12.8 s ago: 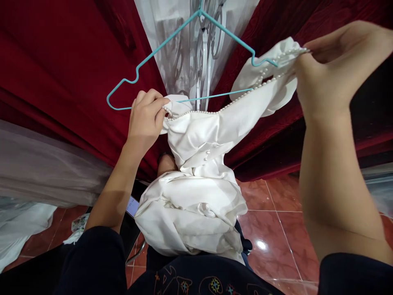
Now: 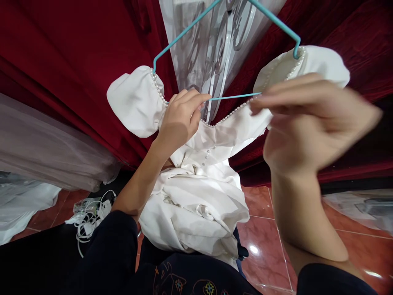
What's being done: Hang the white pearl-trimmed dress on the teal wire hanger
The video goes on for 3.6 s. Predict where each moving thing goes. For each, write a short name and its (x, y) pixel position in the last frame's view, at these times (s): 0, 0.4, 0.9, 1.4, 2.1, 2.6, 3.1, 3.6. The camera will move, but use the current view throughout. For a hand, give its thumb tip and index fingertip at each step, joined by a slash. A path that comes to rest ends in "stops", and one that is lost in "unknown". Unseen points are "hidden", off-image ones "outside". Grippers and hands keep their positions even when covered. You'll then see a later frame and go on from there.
white pearl-trimmed dress: (200, 176) (198, 178) (196, 177) (199, 179) (198, 177) (199, 179) (200, 180) (198, 185)
teal wire hanger: (228, 56) (232, 56) (229, 57) (229, 59) (231, 54) (226, 56) (233, 52) (240, 56)
left hand: (198, 106)/(211, 103) (176, 95)/(185, 85) (112, 78)/(120, 81) (147, 125)/(148, 130) (184, 104)/(194, 102) (179, 106)/(190, 104) (181, 105)/(193, 103) (187, 127)/(198, 127)
right hand: (259, 111)/(239, 98) (216, 102)/(211, 99) (216, 104)/(209, 103) (219, 105)/(212, 104) (262, 83)/(297, 49) (333, 41)/(322, 43) (287, 116)/(278, 110) (248, 97)/(243, 95)

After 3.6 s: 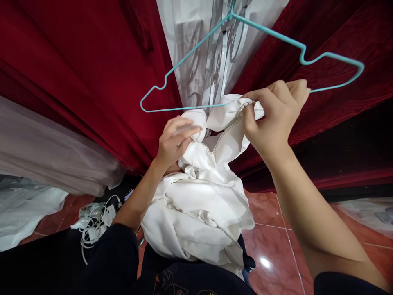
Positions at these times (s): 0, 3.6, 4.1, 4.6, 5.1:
white pearl-trimmed dress: (200, 190) (199, 183) (201, 180) stops
teal wire hanger: (236, 67) (233, 66) (225, 65) (222, 65) (219, 67)
left hand: (188, 134)/(199, 133) (185, 91)/(189, 59) (166, 81)/(170, 83) (165, 78)/(162, 85) (166, 75)/(170, 76)
right hand: (246, 104)/(242, 103) (243, 107)/(239, 106) (297, 111)/(310, 95) (353, 62)/(350, 56) (314, 73)/(321, 64)

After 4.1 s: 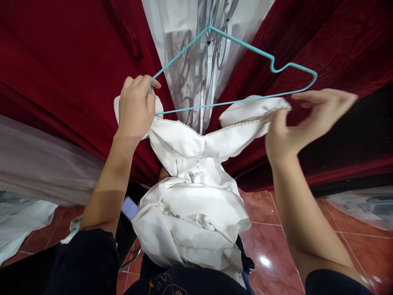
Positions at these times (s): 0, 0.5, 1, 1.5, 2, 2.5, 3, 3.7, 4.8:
white pearl-trimmed dress: (195, 184) (196, 182) (195, 183) (194, 183) (193, 183) (192, 182) (198, 183) (198, 189) (193, 192)
left hand: (157, 89)/(161, 90) (156, 86)/(153, 93) (156, 84)/(161, 84) (166, 85)/(162, 78) (155, 84)/(163, 73) (128, 83)/(133, 84) (138, 117)/(142, 121) (177, 120)/(189, 117) (167, 138)/(176, 134)
right hand: (280, 115)/(290, 100) (323, 71)/(320, 66) (291, 81)/(296, 74) (289, 61)/(310, 49) (260, 77)/(246, 76) (210, 117)/(200, 114) (210, 118)/(206, 118) (257, 94)/(269, 78) (230, 115)/(226, 114)

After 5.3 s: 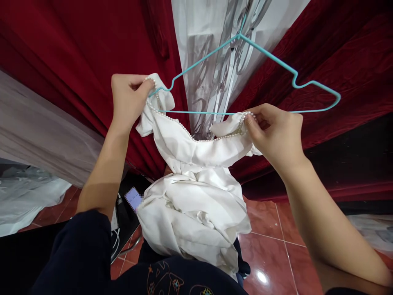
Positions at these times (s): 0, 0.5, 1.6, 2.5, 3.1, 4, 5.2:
white pearl-trimmed dress: (198, 182) (200, 181) (206, 183) (200, 180) (201, 182) (201, 183) (202, 185)
teal wire hanger: (236, 82) (240, 81) (228, 83) (235, 79) (237, 79) (235, 82) (238, 79)
right hand: (246, 118)/(244, 119) (249, 117)/(243, 117) (334, 75)/(334, 76) (228, 124)/(223, 116) (234, 115)/(230, 119) (232, 121)/(224, 119) (266, 123)/(256, 113)

